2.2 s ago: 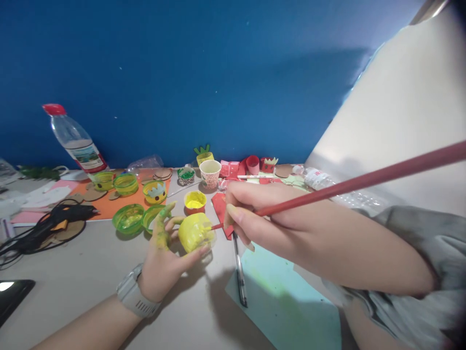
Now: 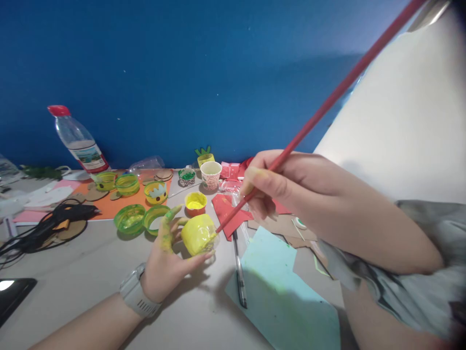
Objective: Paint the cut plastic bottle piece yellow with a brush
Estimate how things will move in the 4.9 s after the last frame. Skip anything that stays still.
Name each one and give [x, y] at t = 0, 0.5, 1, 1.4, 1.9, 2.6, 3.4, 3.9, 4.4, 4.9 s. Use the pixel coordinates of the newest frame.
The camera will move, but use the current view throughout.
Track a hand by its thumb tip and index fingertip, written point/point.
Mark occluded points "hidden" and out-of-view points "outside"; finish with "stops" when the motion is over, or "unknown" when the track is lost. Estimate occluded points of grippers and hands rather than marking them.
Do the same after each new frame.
yellow-painted plastic bottle piece: [200, 235] [211, 254] [212, 257] [214, 259] [213, 253] [207, 243] [203, 238] stops
long red paintbrush: [313, 122] [238, 171] [240, 177] [247, 166] [281, 140] [277, 135] [281, 135] [283, 134] [283, 133] [297, 135]
left hand: [207, 247]/[181, 207] [217, 279]/[196, 220] [219, 286]/[198, 221] [220, 288]/[199, 222] [219, 282]/[199, 218] [213, 261]/[188, 210] [210, 254]/[183, 209] stops
right hand: [240, 172]/[255, 207] [219, 173]/[230, 200] [227, 178]/[236, 199] [230, 174]/[235, 196] [243, 165]/[261, 191] [236, 164]/[249, 196] [241, 158]/[257, 187] [242, 156]/[255, 189] [239, 162]/[252, 190] [263, 151]/[261, 189]

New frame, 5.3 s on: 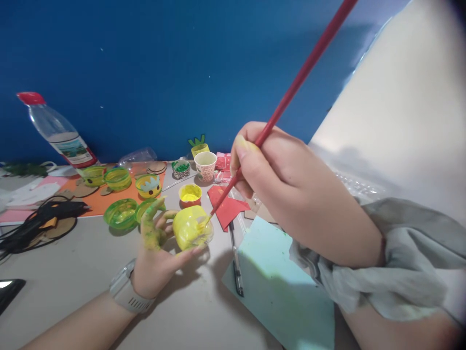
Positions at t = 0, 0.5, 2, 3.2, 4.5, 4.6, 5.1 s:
yellow-painted plastic bottle piece: [193, 228] [192, 229] [227, 230] [210, 219] [215, 220] [215, 222] [215, 225]
long red paintbrush: [278, 112] [286, 117] [247, 224] [310, 213] [332, 205] [334, 209] [340, 217]
left hand: [200, 244]/[170, 204] [200, 242]/[169, 204] [228, 247]/[217, 206] [217, 230]/[209, 202] [215, 228]/[202, 194] [217, 230]/[205, 196] [217, 235]/[209, 202]
right hand: [240, 137]/[247, 181] [245, 130]/[247, 172] [236, 248]/[231, 196] [273, 206]/[262, 215] [290, 195]/[281, 207] [300, 196]/[290, 211] [287, 204]/[273, 213]

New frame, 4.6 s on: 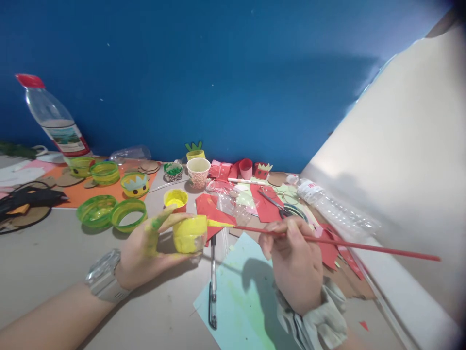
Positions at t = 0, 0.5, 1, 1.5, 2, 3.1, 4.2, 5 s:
yellow-painted plastic bottle piece: [190, 234] [190, 238] [188, 230] [188, 234] [186, 235] [185, 233] [181, 228] [179, 223]
long red paintbrush: [322, 241] [327, 252] [330, 266] [322, 254] [299, 244] [279, 243] [303, 254] [319, 290]
left hand: [193, 244]/[182, 204] [192, 248]/[186, 212] [191, 241]/[175, 194] [193, 244]/[173, 192] [191, 246]/[170, 194] [191, 245]/[166, 191] [188, 240]/[159, 191] [186, 234]/[167, 192]
right hand: [287, 220]/[273, 235] [271, 226]/[255, 234] [289, 239]/[269, 254] [274, 232]/[259, 244] [260, 226]/[249, 239] [253, 230]/[246, 239] [255, 234]/[245, 240] [252, 252]/[237, 254]

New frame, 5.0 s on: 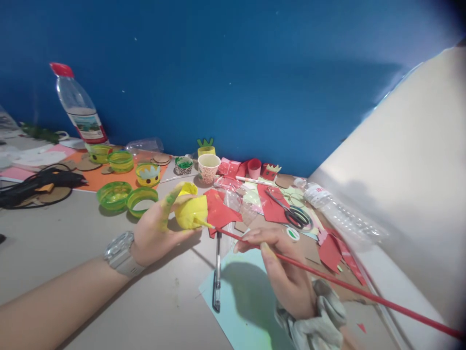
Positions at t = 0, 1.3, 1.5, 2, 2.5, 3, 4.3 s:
long red paintbrush: [324, 278] [316, 281] [322, 279] [289, 280] [300, 279] [293, 282] [305, 271]
left hand: [196, 223]/[183, 181] [196, 223]/[173, 176] [195, 223]/[172, 175] [196, 225]/[171, 175] [197, 225]/[174, 177] [197, 223]/[176, 176] [198, 227]/[183, 180]
right hand: [261, 242]/[247, 243] [259, 243]/[248, 240] [267, 244]/[252, 244] [257, 258]/[242, 248] [258, 248]/[245, 242] [259, 253]/[244, 247] [260, 233]/[249, 228]

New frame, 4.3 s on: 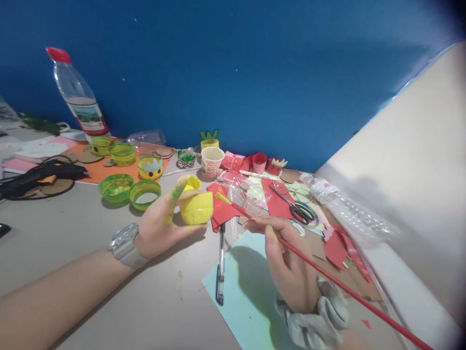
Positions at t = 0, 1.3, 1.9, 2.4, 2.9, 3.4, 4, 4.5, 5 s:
yellow-painted plastic bottle piece: [197, 208] [193, 204] [192, 203] [192, 201] [191, 202] [191, 200] [190, 198] stops
long red paintbrush: [317, 268] [259, 281] [250, 279] [260, 280] [255, 277] [249, 279] [272, 274] [260, 278] [242, 282]
left hand: [202, 221]/[187, 172] [199, 217]/[178, 164] [198, 214]/[177, 162] [196, 213]/[178, 164] [199, 214]/[179, 164] [198, 213]/[180, 166] [197, 213]/[169, 163] [198, 211]/[176, 166] [196, 213]/[173, 165]
right hand: [268, 229]/[257, 222] [246, 262]/[226, 259] [246, 270]/[226, 261] [252, 269]/[232, 262] [249, 264]/[230, 255] [244, 271]/[225, 261] [255, 253]/[238, 245] [252, 266]/[235, 255] [241, 270]/[223, 259]

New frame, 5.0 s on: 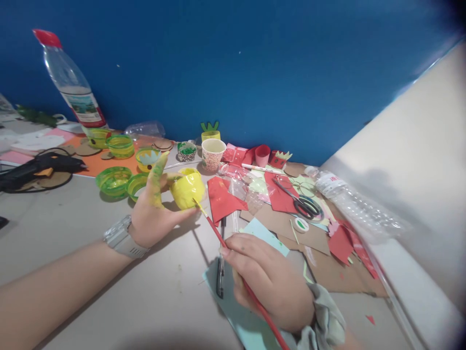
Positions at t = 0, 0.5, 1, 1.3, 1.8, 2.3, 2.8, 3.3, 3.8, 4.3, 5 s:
long red paintbrush: [242, 278] [256, 276] [266, 275] [267, 274] [277, 278] [276, 276] [325, 274] [328, 259] [331, 264] [327, 265] [321, 259]
left hand: [195, 207]/[170, 155] [199, 208]/[181, 169] [198, 210]/[179, 169] [198, 209]/[181, 169] [197, 211]/[181, 170] [199, 211]/[182, 171] [198, 209]/[181, 172] stops
right hand: [241, 266]/[222, 254] [246, 263]/[229, 252] [255, 263]/[236, 252] [258, 263]/[240, 252] [259, 262]/[242, 253] [255, 261]/[242, 252] [272, 236]/[254, 233] [275, 226]/[259, 228] [279, 229]/[266, 228] [272, 226]/[257, 224] [279, 227]/[271, 220]

